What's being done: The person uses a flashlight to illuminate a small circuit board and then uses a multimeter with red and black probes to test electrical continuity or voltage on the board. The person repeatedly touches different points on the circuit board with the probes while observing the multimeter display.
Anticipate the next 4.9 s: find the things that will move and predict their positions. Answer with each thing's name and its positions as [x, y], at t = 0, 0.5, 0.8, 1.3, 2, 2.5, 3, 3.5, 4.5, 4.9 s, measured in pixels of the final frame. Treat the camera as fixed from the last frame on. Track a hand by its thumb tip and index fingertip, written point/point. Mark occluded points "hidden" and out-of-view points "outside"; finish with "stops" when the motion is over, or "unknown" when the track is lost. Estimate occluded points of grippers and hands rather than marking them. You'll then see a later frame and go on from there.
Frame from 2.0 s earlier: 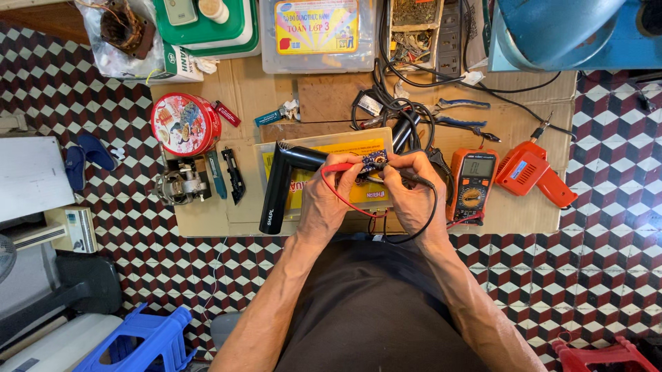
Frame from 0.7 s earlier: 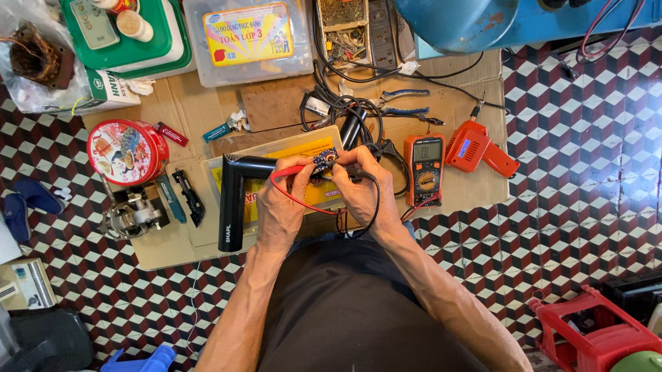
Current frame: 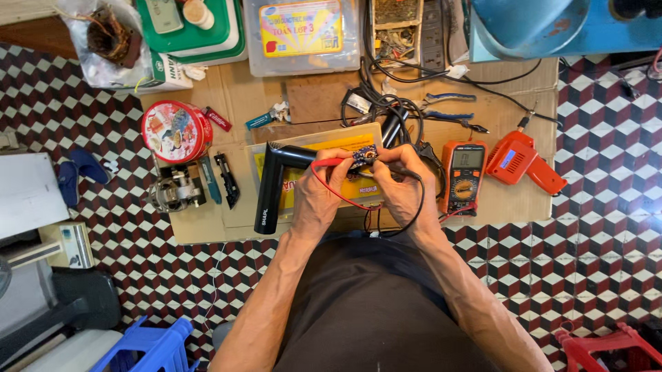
red multimeter probe: [331, 162] [341, 191] [383, 246] [401, 233] [431, 211] [412, 176] [400, 158] stops
black multimeter probe: [399, 169] [411, 190] [384, 235] [352, 229] [304, 221] [323, 192] [328, 181] stops
left hand: [348, 163]/[344, 154] [355, 195]/[351, 185] [378, 256]/[374, 254] [351, 260]/[367, 226] [324, 202]/[318, 181] [341, 184]/[338, 167] [343, 172]/[341, 161] [345, 166]/[342, 156] [348, 167]/[346, 160] [350, 168]/[347, 160]
right hand: [378, 166]/[381, 161] [393, 187]/[402, 175] [370, 244]/[370, 217] [375, 266]/[357, 249] [439, 213]/[438, 196] [411, 182]/[416, 164] [396, 156]/[392, 151] [388, 159]/[390, 151] stops

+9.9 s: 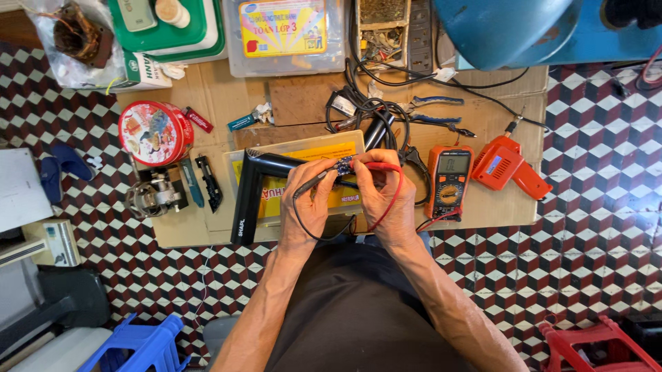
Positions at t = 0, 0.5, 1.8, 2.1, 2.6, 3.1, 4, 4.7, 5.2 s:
red multimeter probe: [373, 165] [375, 164] [374, 170] [375, 170] [376, 169] [378, 170] [378, 180] stops
black multimeter probe: [310, 183] [309, 182] [309, 183] [310, 183] [308, 183] [308, 182] [313, 187] [319, 192] [321, 192]
left hand: [333, 176]/[332, 160] [333, 175]/[332, 160] [331, 177]/[330, 165] [332, 177]/[331, 165] [332, 177]/[331, 164] [332, 175]/[331, 164] [334, 180]/[330, 165] [334, 188]/[335, 175] [335, 189]/[336, 178]
right hand: [356, 166]/[362, 158] [361, 165]/[365, 158] [359, 170]/[363, 161] [359, 170]/[364, 162] [359, 169]/[363, 161] [359, 170]/[363, 162] [357, 179]/[361, 166] stops

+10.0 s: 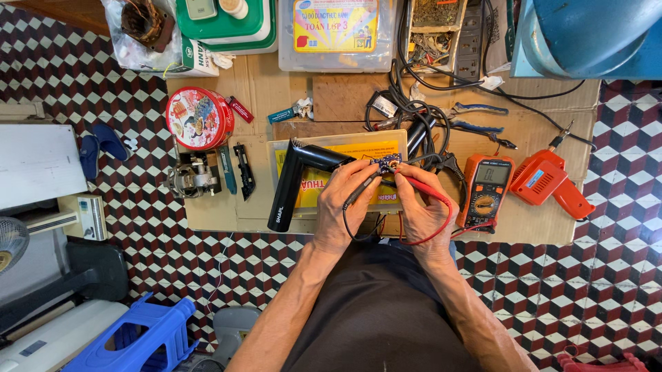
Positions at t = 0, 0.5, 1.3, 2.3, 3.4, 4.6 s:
red multimeter probe: [419, 184] [421, 183] [421, 183] [422, 186] [444, 217] [371, 261]
black multimeter probe: [359, 190] [360, 188] [360, 188] [360, 191] [362, 219] hidden
left hand: [375, 184]/[374, 167] [375, 183]/[374, 167] [375, 183]/[374, 166] [379, 182]/[378, 167] [382, 210]/[381, 192] [356, 258]/[364, 239]
right hand: [399, 180]/[402, 168] [401, 179]/[403, 167] [400, 180]/[403, 169] [401, 180]/[404, 169] [430, 209]/[438, 194] [428, 274]/[395, 239]

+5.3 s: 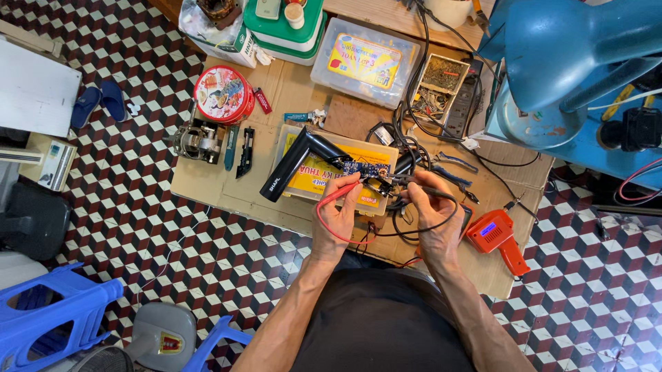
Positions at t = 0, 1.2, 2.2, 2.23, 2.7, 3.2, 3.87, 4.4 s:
red multimeter probe: [342, 191] [350, 180] stops
black multimeter probe: [431, 190] [408, 183] stops
left hand: [357, 187]/[355, 178] [365, 177]/[361, 167] stops
right hand: [415, 187]/[416, 174] [390, 180]/[391, 174] stops

